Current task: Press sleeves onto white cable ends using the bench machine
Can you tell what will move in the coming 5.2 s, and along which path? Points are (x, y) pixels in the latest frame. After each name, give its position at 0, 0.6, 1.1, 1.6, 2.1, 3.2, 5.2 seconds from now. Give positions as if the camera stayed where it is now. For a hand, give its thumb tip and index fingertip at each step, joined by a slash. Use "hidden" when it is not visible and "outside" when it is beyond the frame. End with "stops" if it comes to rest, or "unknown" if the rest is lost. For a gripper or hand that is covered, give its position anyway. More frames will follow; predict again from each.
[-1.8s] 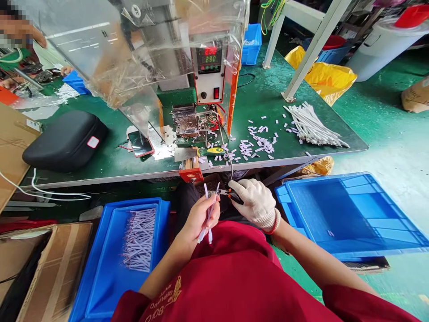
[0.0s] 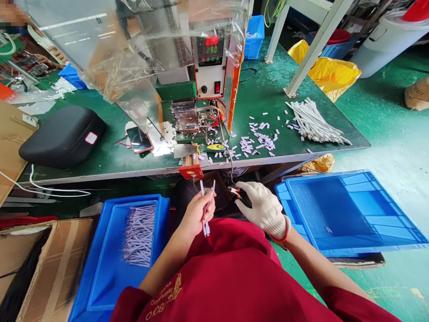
small bunch of white sleeved cables: (206, 207) (210, 201) (208, 199) (209, 199) (207, 196) (209, 187) (222, 193)
cutting pliers with dark handles: (237, 193) (230, 193) (229, 196) (229, 196) (232, 190) (229, 185) (336, 127)
left hand: (215, 191)/(215, 196) (216, 192)/(215, 200) (216, 193)/(215, 199) (214, 193)/(214, 205) (213, 192)/(214, 198) (220, 183)/(218, 186) (236, 191)/(222, 201)
right hand: (238, 198)/(236, 185) (232, 197)/(230, 184) (230, 198)/(229, 188) (230, 198)/(229, 184) (234, 191)/(232, 183) (231, 188)/(230, 174) (310, 116)/(317, 115)

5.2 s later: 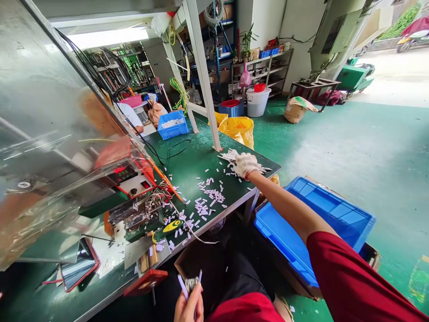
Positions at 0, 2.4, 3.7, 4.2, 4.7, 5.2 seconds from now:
small bunch of white sleeved cables: (191, 291) hidden hidden hidden hidden outside
cutting pliers with dark handles: (253, 166) (245, 160) stops
pile of small white sleeve scraps: (208, 199) (208, 199) (221, 260) (210, 269) (210, 269) hidden
right hand: (234, 165)/(238, 162) (167, 175)/(166, 177) (215, 204)/(210, 198) (229, 233)/(225, 228) unknown

